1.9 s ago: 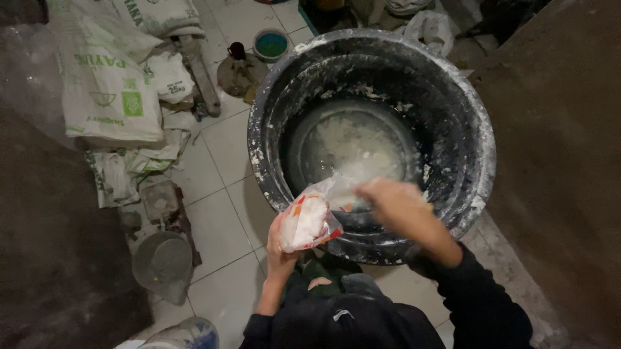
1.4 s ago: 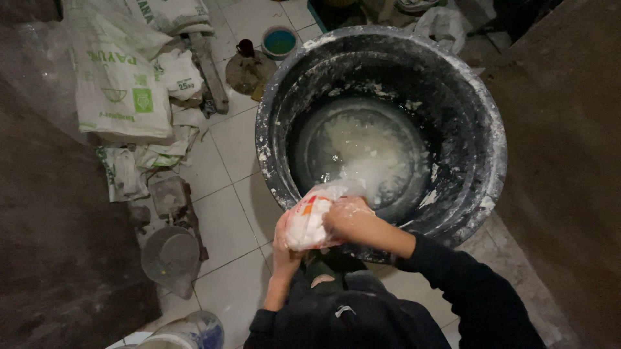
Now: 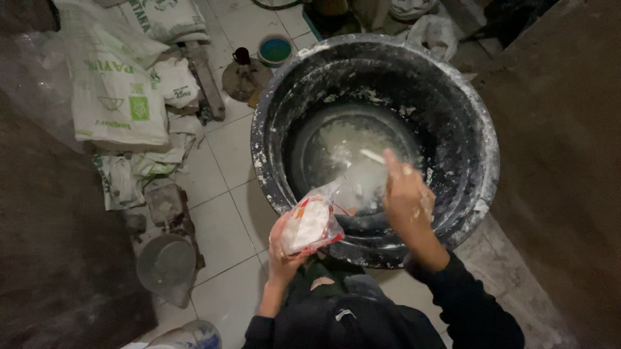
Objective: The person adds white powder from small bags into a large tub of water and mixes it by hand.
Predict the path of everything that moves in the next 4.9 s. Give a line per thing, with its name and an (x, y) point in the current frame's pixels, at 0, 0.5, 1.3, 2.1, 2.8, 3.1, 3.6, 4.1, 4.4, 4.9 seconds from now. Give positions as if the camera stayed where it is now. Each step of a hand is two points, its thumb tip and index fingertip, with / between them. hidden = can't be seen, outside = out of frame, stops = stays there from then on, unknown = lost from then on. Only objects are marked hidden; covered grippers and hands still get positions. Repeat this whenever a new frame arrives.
clear red-printed bag of white powder: (313, 222) (307, 226) (313, 225) (318, 213) (301, 190) (304, 194) (307, 190) stops
white plastic spoon: (375, 157) hidden hidden (425, 194) (367, 192) (363, 185) (357, 173) (351, 162) (352, 168) (335, 174)
left hand: (316, 249)/(284, 218) (314, 246)/(284, 217) (318, 252)/(288, 218) (298, 229)/(297, 219) (266, 186)/(273, 188) (277, 169)/(284, 175) (278, 158)/(285, 168) (284, 167)/(287, 167) (283, 171)/(285, 167) (292, 176)/(289, 163)
right hand: (391, 179)/(385, 155) (322, 226)/(329, 219) (317, 233)/(314, 230) (432, 203)/(435, 199) (358, 218)/(368, 203) (333, 205)/(335, 190) (333, 182)/(332, 179) (339, 177)/(336, 176) (330, 200)/(335, 182) (328, 183)/(328, 173)

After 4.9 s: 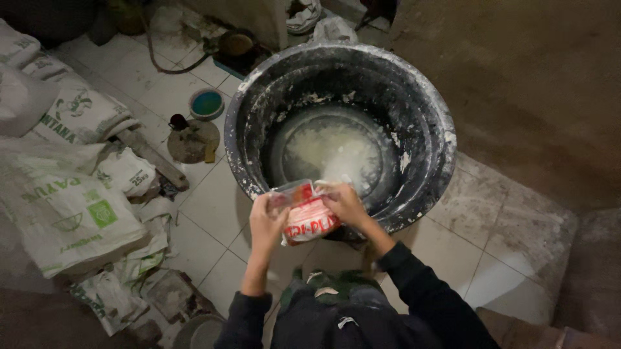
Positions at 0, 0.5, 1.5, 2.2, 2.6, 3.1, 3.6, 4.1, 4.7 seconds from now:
white plastic spoon: (323, 186) (322, 187) (321, 189) (313, 203) (332, 205) (314, 205) (318, 233) (329, 235) (316, 233)
left hand: (287, 207)/(278, 196) (296, 199)/(296, 195) (305, 205)/(306, 192) (299, 204)/(291, 186) (299, 210)/(300, 209) (298, 215)/(300, 204) (307, 216)/(304, 210) (309, 229)/(309, 209) (308, 224)/(304, 192)
right hand: (321, 197)/(316, 188) (316, 196)/(327, 185) (329, 198)/(326, 198) (314, 203)/(312, 197) (319, 209)/(327, 207) (317, 211)/(314, 200) (316, 224)/(318, 216) (323, 222)/(323, 214) (320, 220)/(322, 208)

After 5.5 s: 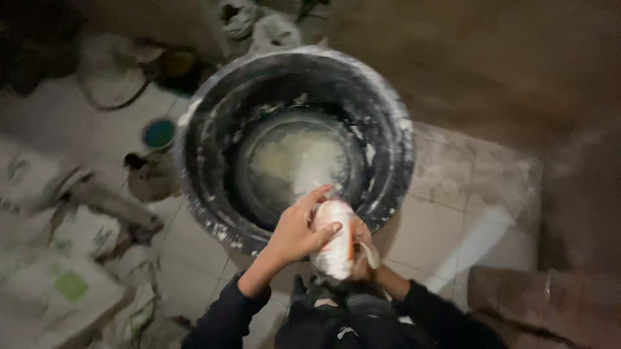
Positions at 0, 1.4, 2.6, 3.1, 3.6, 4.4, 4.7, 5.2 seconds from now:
clear red-printed bag of white powder: (335, 238) outside outside outside outside outside hidden hidden
white plastic spoon: (370, 253) hidden hidden hidden hidden (577, 261) (497, 233) (413, 218)
yellow-orange seasoning sachet: hidden hidden hidden hidden outside (539, 239) (438, 222) (372, 214)
left hand: (336, 226)/(328, 185) (534, 322)/(530, 314) outside/(620, 306) outside outside (514, 220)/(523, 220) (422, 198)/(440, 193) (345, 212)/(359, 197)
right hand: (328, 258)/(329, 231) outside outside outside outside (580, 264)/(579, 254) (516, 248)/(505, 221) (433, 220)/(428, 209)

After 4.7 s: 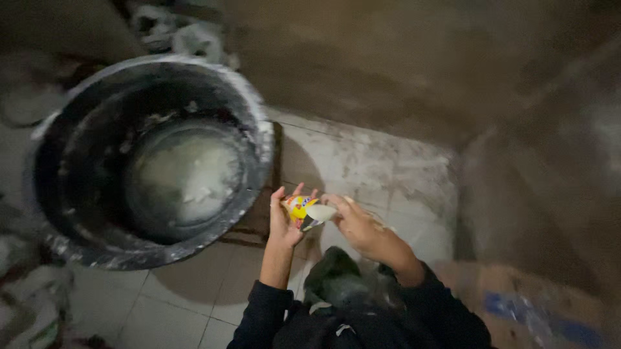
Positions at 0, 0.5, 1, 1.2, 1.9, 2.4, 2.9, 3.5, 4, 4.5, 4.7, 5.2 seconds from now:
white plastic spoon: (323, 211) (255, 203) (206, 199) (191, 199) (208, 190) (212, 186) (198, 188) (193, 179) (205, 186) (214, 192) (208, 189) (226, 160)
yellow-orange seasoning sachet: (302, 209) (233, 205) (199, 197) (178, 197) (184, 187) (187, 192) (182, 201) (174, 208) (192, 194) (190, 197) (175, 205) (162, 212)
left hand: (282, 187)/(305, 182) (200, 203)/(220, 189) (171, 211)/(167, 194) (150, 206)/(155, 190) (148, 199)/(159, 177) (163, 210)/(168, 188) (169, 220)/(171, 203) (162, 228)/(159, 210) (166, 217)/(163, 203) (166, 223)/(160, 209) (156, 228)/(148, 215) (148, 238)/(138, 224)
right hand: (341, 225)/(330, 200) (272, 204)/(273, 195) (221, 205)/(202, 189) (206, 208)/(191, 193) (206, 193)/(202, 188) (220, 186)/(212, 186) (226, 178)/(217, 179) (224, 178)/(210, 175) (214, 198)/(214, 203) (228, 190)/(219, 189) (235, 183)/(226, 184) (244, 164)/(237, 158)

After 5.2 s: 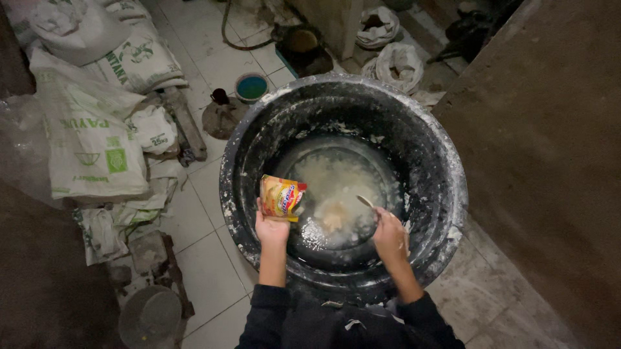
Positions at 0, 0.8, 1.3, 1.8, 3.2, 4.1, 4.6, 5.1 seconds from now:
white plastic spoon: (368, 204) (357, 214) (350, 222) (359, 217) hidden (350, 227) (335, 229) (336, 222)
yellow-orange seasoning sachet: (282, 198) (325, 202) (326, 193) (334, 192) (342, 214) (331, 218) (335, 215) (332, 225)
left hand: (259, 210)/(261, 195) (291, 195)/(298, 183) (291, 183)/(307, 175) (302, 177)/(308, 177) (314, 199)/(309, 199) (319, 208)/(320, 205) (326, 214)/(325, 203) (322, 213)/(320, 211)
right hand: (381, 218)/(378, 209) (343, 230)/(344, 224) (355, 230)/(355, 220) (364, 223)/(365, 217) (370, 226)/(372, 223) (367, 217)/(362, 218) (347, 217)/(350, 216) (340, 223)/(345, 223)

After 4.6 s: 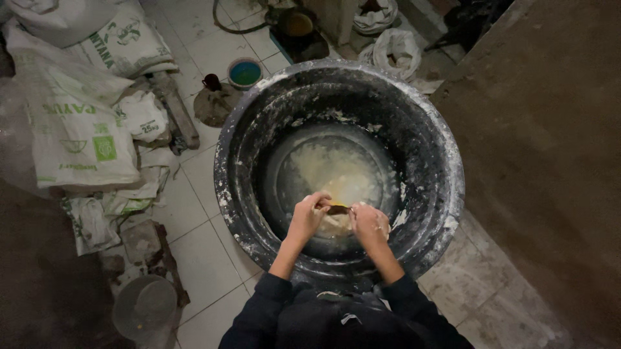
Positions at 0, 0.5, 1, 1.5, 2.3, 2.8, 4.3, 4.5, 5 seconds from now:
white plastic spoon: (337, 222) (337, 215) (351, 240) (378, 309) outside outside hidden hidden outside
yellow-orange seasoning sachet: (337, 208) (333, 218) (353, 247) (376, 216) outside outside outside outside outside
left hand: (328, 208)/(327, 196) (323, 206)/(321, 204) (314, 206)/(316, 192) (321, 215)/(325, 205) (368, 277)/(372, 277) (442, 323)/(445, 322) outside outside outside
right hand: (348, 210)/(351, 209) (342, 216)/(346, 216) (356, 242)/(357, 237) (385, 243)/(385, 247) outside outside outside outside outside

